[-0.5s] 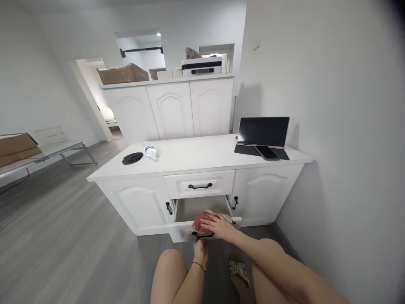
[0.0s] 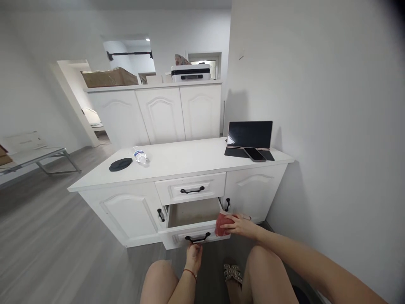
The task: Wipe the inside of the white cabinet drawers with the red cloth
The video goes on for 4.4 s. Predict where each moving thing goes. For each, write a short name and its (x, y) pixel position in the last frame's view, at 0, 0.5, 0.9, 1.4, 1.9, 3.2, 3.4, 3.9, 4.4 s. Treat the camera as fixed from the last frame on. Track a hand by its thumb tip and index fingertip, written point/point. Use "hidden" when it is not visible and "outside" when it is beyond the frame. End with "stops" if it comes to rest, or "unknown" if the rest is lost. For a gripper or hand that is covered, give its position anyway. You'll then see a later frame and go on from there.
red patterned cloth: (224, 224) (222, 223) (200, 226) (190, 227) (218, 222) (202, 244) (195, 242) (180, 232) (207, 222)
left hand: (200, 248)/(194, 239) (198, 250)/(193, 241) (200, 252)/(194, 240) (198, 250)/(193, 239) (198, 240)/(194, 239) (180, 246)/(177, 244) (162, 254)/(159, 255) (170, 254)/(168, 256) (190, 234)/(187, 231)
right hand: (231, 231)/(225, 233) (227, 231)/(222, 233) (204, 235)/(200, 236) (191, 237)/(188, 238) (221, 232)/(214, 231) (199, 252)/(191, 253) (192, 252)/(187, 256) (174, 247)/(172, 244) (206, 233)/(200, 232)

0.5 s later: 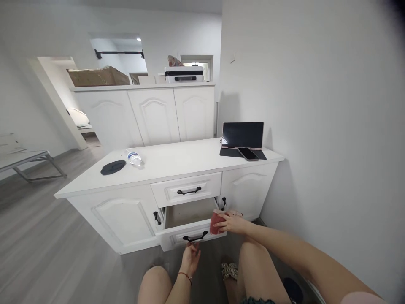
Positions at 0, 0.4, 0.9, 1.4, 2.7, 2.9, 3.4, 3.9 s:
red patterned cloth: (219, 222) (197, 227) (187, 228) (215, 222) (199, 245) (192, 243) (176, 234) (204, 222)
left hand: (196, 250)/(191, 242) (198, 253)/(192, 241) (196, 251)/(191, 240) (195, 241)/(191, 240) (177, 248)/(175, 246) (160, 258)/(156, 259) (168, 257)/(166, 259) (187, 235)/(185, 233)
right hand: (224, 229)/(219, 233) (201, 235)/(197, 237) (189, 239)/(186, 239) (218, 231)/(211, 231) (197, 253)/(189, 254) (189, 254)/(184, 258) (171, 250)/(169, 247) (203, 233)/(197, 232)

